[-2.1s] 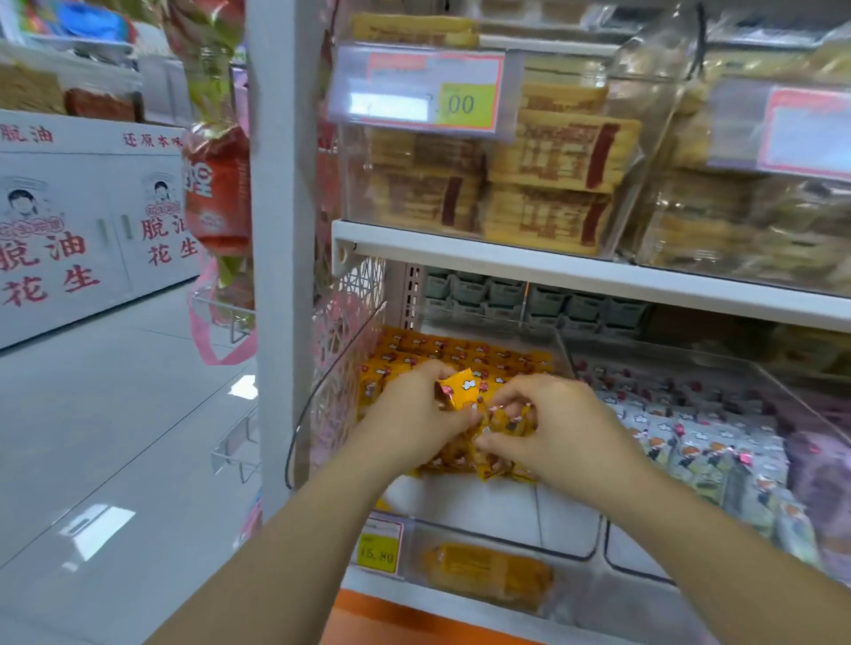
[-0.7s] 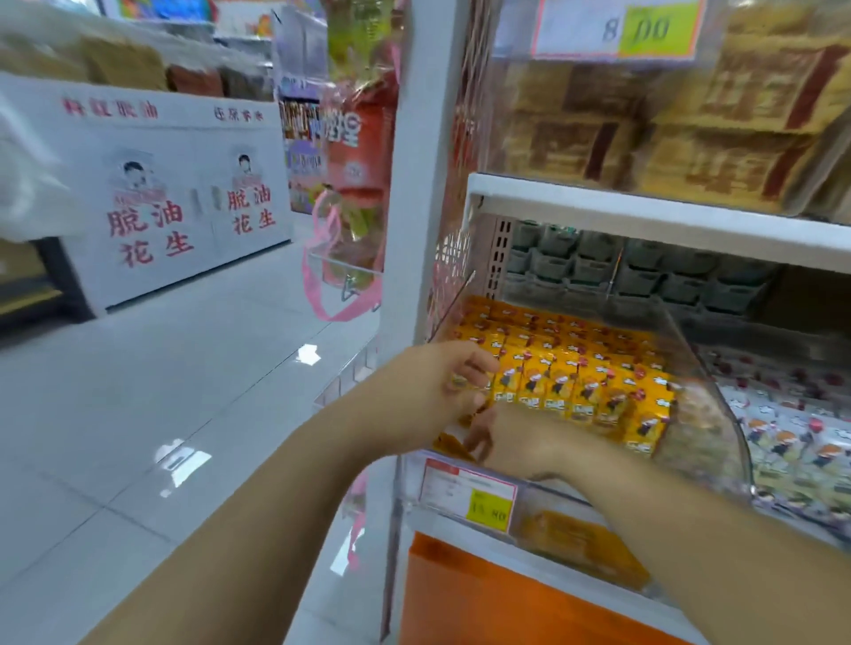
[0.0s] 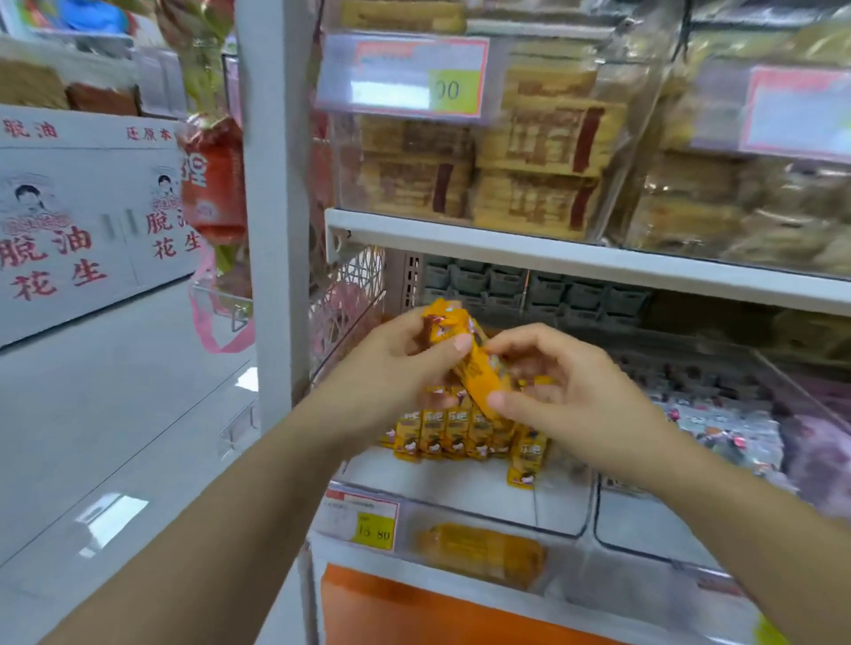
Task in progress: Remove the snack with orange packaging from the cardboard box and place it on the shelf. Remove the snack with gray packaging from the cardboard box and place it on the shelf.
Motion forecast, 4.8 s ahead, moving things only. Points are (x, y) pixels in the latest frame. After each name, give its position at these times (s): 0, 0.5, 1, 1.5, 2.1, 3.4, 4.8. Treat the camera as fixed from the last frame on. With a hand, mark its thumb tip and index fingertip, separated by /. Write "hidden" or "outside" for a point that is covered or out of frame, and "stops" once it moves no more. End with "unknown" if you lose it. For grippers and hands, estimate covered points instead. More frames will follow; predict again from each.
orange snack packet: (471, 362) (485, 422) (506, 434) (502, 447) (502, 447) (502, 447) hidden
orange snack packet: (481, 553) (481, 553) (481, 553) (481, 553) (462, 467) (476, 433) hidden
left hand: (465, 339)/(477, 330) (504, 413)/(488, 391) (516, 423)/(503, 383) (412, 418)/(424, 386) (435, 406)/(424, 418) (466, 409)/(455, 392) outside
right hand: (482, 399)/(478, 355) (559, 389)/(560, 367) (566, 393)/(556, 387) (436, 488)/(425, 483) (427, 426)/(446, 414) (563, 403)/(549, 386) outside

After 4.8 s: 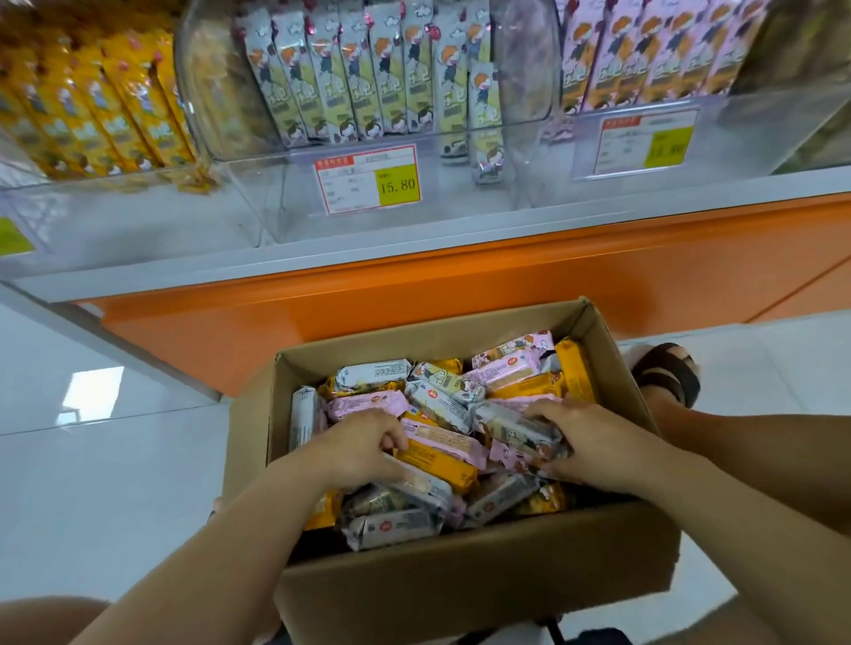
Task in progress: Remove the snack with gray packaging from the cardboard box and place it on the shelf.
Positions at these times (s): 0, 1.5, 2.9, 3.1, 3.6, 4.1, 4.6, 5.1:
bunch of gray snack packets: (445, 399) (410, 379) (428, 377) (426, 377) (433, 379) (446, 379) (455, 371) (383, 176)
left hand: (411, 471)/(407, 449) (342, 422)/(333, 382) (367, 377)/(374, 363) (365, 379)/(368, 367) (405, 388)/(406, 364) (426, 395)/(422, 363) (434, 394)/(428, 352) (323, 285)/(309, 176)
right hand: (535, 467)/(513, 406) (436, 411)/(428, 343) (447, 403)/(449, 357) (449, 406)/(448, 359) (448, 411)/(451, 357) (449, 412)/(450, 358) (467, 398)/(464, 344) (452, 251)/(453, 78)

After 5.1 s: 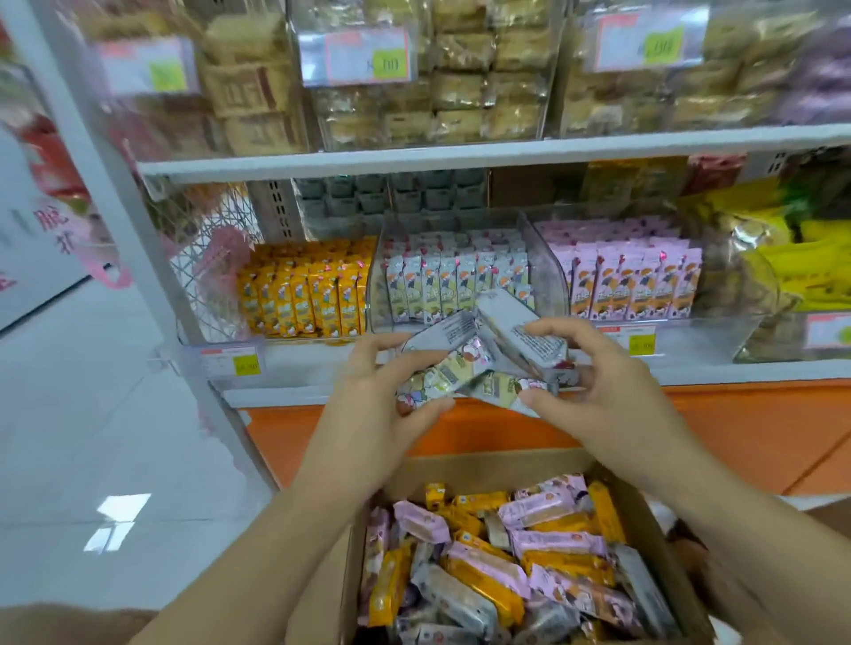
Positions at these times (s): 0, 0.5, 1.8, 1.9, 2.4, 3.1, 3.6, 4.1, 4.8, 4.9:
bunch of gray snack packets: (484, 356) (424, 288) hidden hidden hidden hidden hidden hidden hidden hidden
gray snack packet: hidden hidden (521, 233) (515, 239) (469, 237) (482, 248) (481, 258) (485, 294) hidden hidden
gray snack packet: hidden hidden (421, 245) (440, 250) (451, 258) (450, 266) (456, 268) (467, 297) hidden hidden
left hand: (451, 402)/(451, 354) (392, 300)/(393, 268) (408, 246)/(409, 230) (430, 249)/(426, 227) (461, 254)/(450, 218) (442, 244)/(439, 223) (455, 293)/(446, 276) (466, 286)/(457, 260) (532, 314)/(523, 268) (534, 322)/(522, 273)
right hand: (514, 391)/(518, 331) (457, 310)/(441, 278) (533, 269)/(550, 253) (529, 274)/(545, 259) (465, 260)/(468, 228) (473, 250)/(488, 236) (472, 252)/(475, 244) (488, 263)/(481, 239) (553, 269)/(550, 258) (554, 270)/(550, 262)

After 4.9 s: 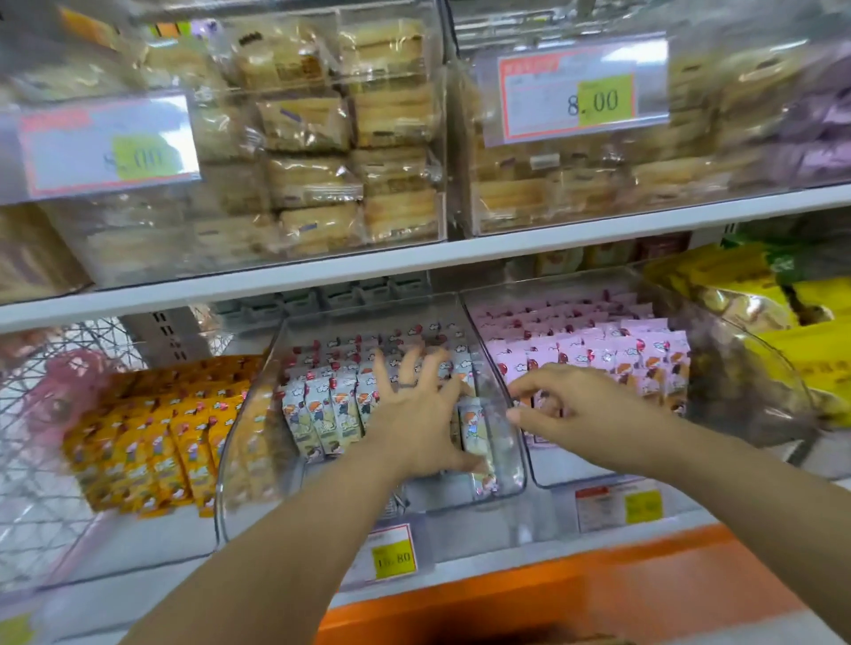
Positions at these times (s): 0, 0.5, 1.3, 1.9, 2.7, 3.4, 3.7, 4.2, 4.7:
gray snack packet: (344, 510) (344, 510) (344, 510) (326, 454) (307, 341) (412, 420) (401, 426) (358, 437) (361, 433)
gray snack packet: (346, 492) (346, 492) (346, 492) (346, 492) (346, 492) (374, 496) (365, 465) (329, 449) (341, 445)
left hand: (489, 463)/(466, 385) (489, 456)/(469, 366) (299, 438)/(307, 414) (292, 422)/(305, 402) (286, 335)/(291, 319) (338, 507)/(345, 475) (358, 484)/(358, 441) (337, 452)/(345, 430) (339, 430)/(347, 380)
right hand: (501, 406)/(496, 384) (502, 408)/(497, 418) (371, 457)/(359, 447) (320, 459)/(311, 428) (351, 363)/(350, 342) (397, 420)/(400, 366) (380, 416)/(389, 370) (335, 434)/(342, 368) (362, 411)/(350, 373)

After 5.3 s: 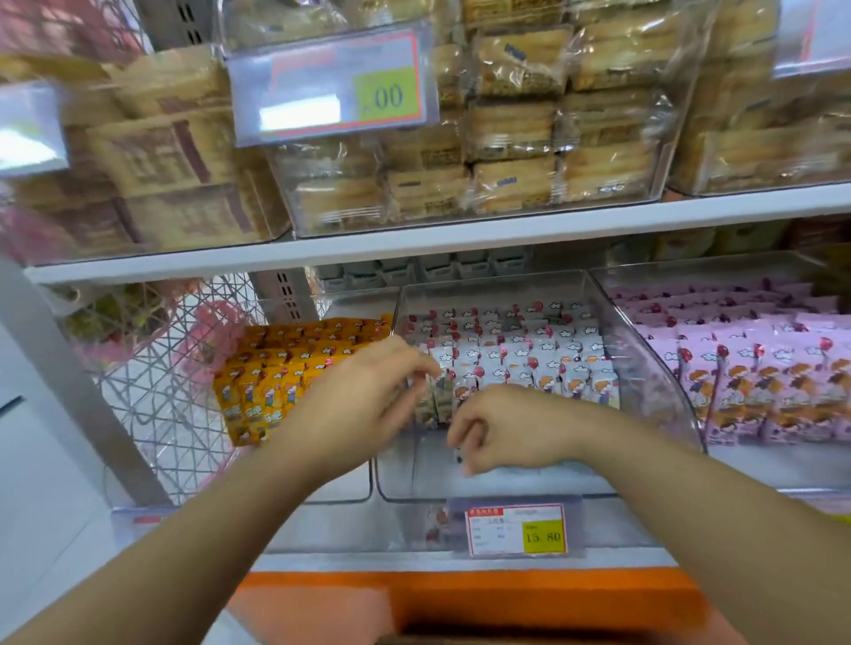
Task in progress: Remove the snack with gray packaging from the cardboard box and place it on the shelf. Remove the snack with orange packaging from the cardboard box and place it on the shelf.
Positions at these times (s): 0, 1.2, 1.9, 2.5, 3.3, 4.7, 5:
left hand: (428, 383)/(442, 373) (395, 415)/(403, 416) (426, 519)/(447, 505) outside outside outside outside
right hand: (456, 467)/(443, 444) (422, 398)/(418, 377) (475, 524)/(453, 502) outside outside outside outside

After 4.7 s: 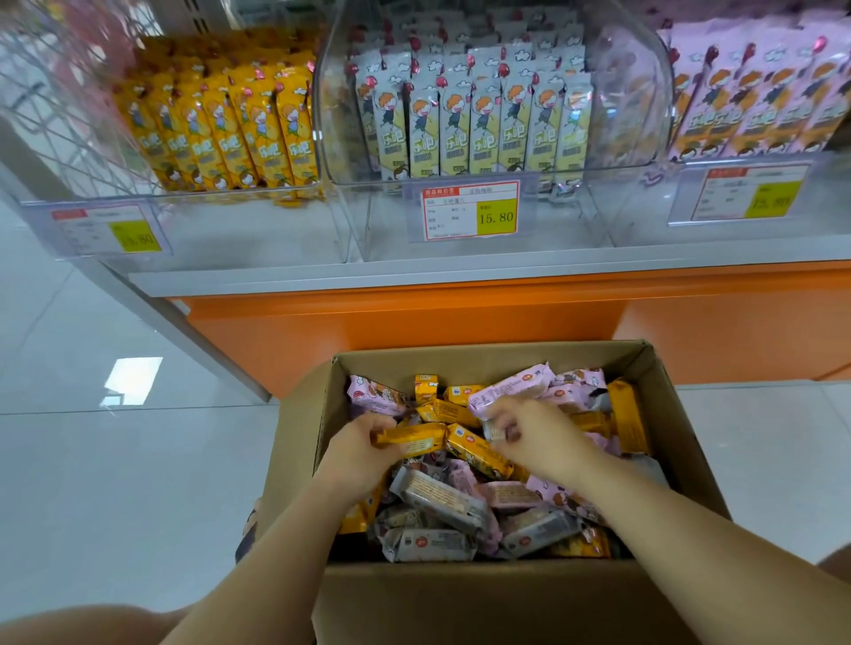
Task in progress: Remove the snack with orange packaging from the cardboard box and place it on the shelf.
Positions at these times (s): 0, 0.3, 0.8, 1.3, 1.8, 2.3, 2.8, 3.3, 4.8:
bunch of orange snack packets: (441, 443) (427, 442) (426, 447) (392, 409) (382, 405) (396, 392) (341, 291) outside (53, 47)
left hand: (405, 442)/(395, 421) (417, 458)/(418, 437) (417, 493)/(427, 431) (385, 430)/(376, 377) (368, 420)/(356, 369) (372, 413)/(364, 360) (299, 326)/(259, 220) outside outside/(63, 89)
right hand: (493, 436)/(486, 409) (465, 453)/(461, 418) (451, 445)/(448, 413) (421, 433)/(416, 401) (426, 452)/(411, 391) (430, 437)/(419, 391) (390, 381)/(377, 299) (101, 122)/(52, 18) (88, 59)/outside

